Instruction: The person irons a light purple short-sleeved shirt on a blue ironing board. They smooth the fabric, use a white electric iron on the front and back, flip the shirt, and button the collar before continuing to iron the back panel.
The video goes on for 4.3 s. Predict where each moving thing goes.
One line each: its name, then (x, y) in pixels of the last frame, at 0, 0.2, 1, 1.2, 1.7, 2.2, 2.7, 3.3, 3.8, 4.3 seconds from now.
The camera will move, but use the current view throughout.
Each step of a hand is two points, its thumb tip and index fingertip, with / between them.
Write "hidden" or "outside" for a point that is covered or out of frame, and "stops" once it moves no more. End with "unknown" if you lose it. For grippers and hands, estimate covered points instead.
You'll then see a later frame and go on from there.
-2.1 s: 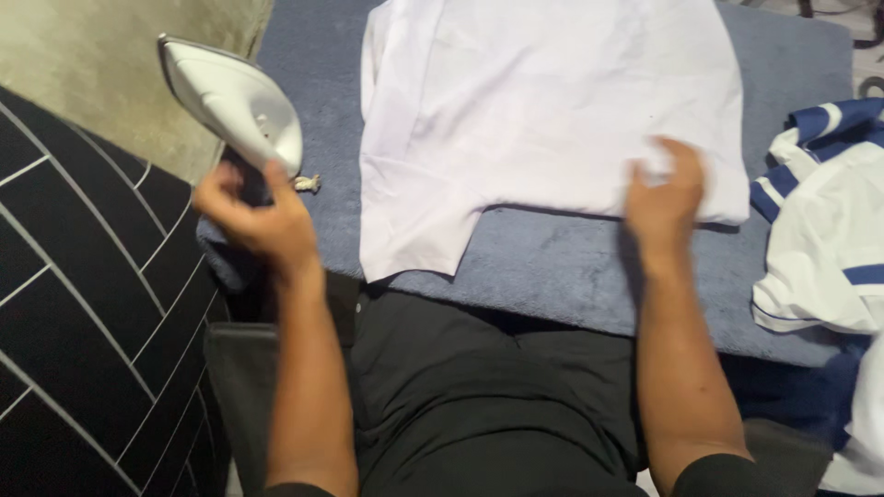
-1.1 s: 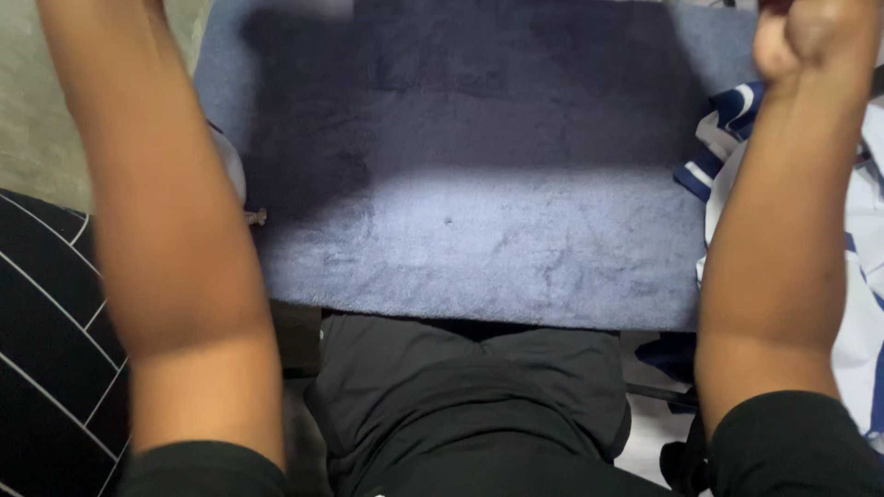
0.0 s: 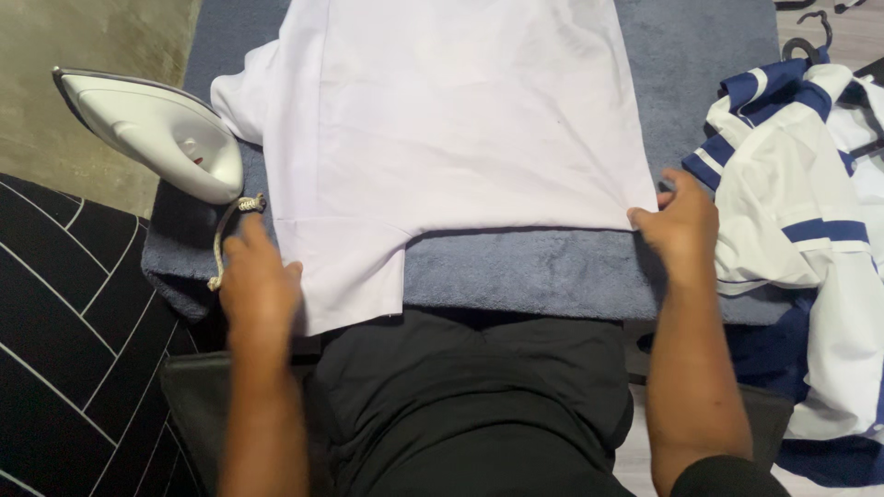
white electric iron: (155, 134) (155, 134) (155, 134) (164, 141) (225, 117) (751, 159) (578, 186) (579, 138) (567, 158) (637, 141)
left hand: (292, 265)/(254, 224) (364, 194)/(349, 163) (268, 184)/(221, 189) (228, 169)/(177, 171) (289, 185)/(215, 100) (715, 163)/(718, 137) (404, 159)/(383, 117) (406, 161)/(385, 118) (402, 164)/(384, 118) (448, 173)/(439, 126)
right hand: (635, 212)/(663, 174) (588, 168)/(599, 132) (517, 157)/(561, 109) (521, 146)/(559, 104) (487, 245)/(471, 196) (751, 167)/(737, 153) (556, 176)/(576, 150) (551, 118)/(577, 96) (553, 131)/(578, 110) (602, 116)/(631, 105)

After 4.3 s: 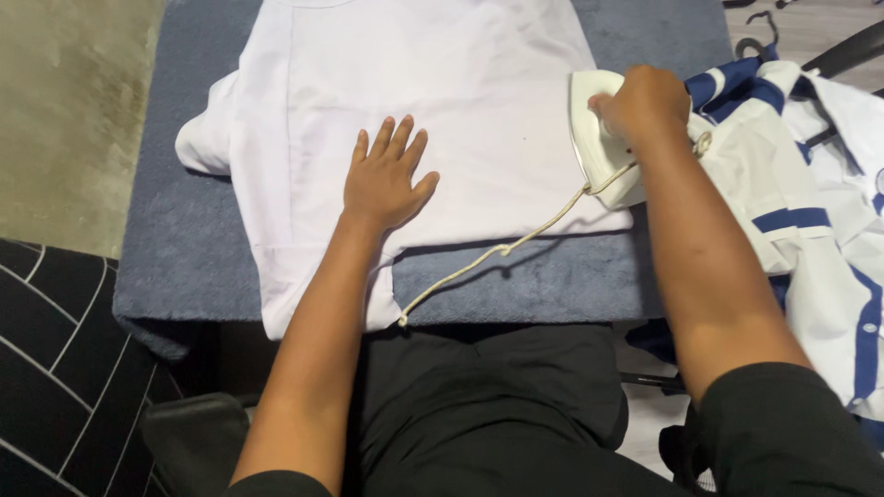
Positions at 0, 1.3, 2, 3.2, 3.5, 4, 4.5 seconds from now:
white electric iron: (610, 135) (595, 139) (562, 144) (595, 196) (574, 202) (539, 189) (536, 194)
right hand: (576, 114)/(602, 102) (565, 123)/(590, 108) (549, 126)/(569, 106) (571, 202)/(584, 181) (551, 216)/(561, 186) (525, 197)/(541, 170) (519, 214)/(530, 183)

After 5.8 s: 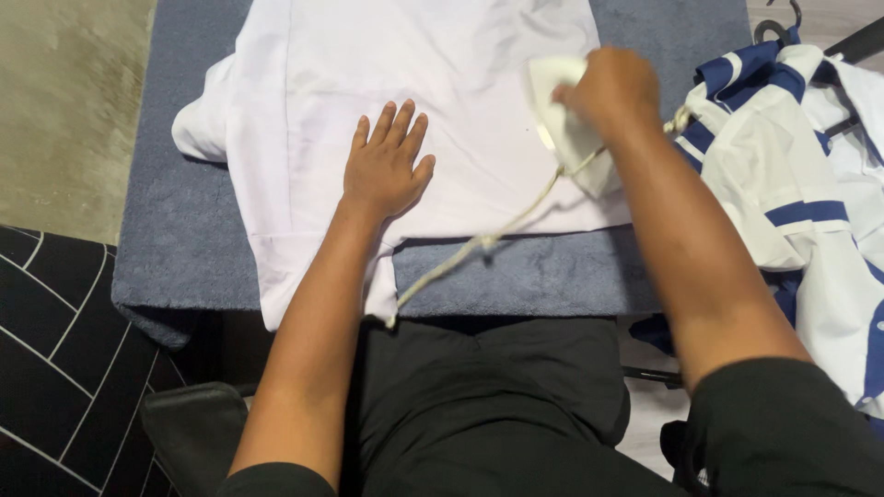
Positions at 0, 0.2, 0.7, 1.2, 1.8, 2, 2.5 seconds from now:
white electric iron: (573, 121) (555, 147) (606, 117) (579, 141) (583, 181) (601, 178) (522, 203)
left hand: (430, 160)/(420, 117) (430, 161)/(421, 117) (430, 160)/(420, 116) (430, 162)/(421, 118) (429, 161)/(419, 119) (429, 163)/(415, 116) (389, 195)/(359, 149)
right hand: (542, 110)/(574, 92) (545, 128)/(564, 107) (575, 100)/(607, 91) (568, 124)/(589, 109) (567, 175)/(583, 155) (575, 176)/(593, 156) (509, 207)/(516, 180)

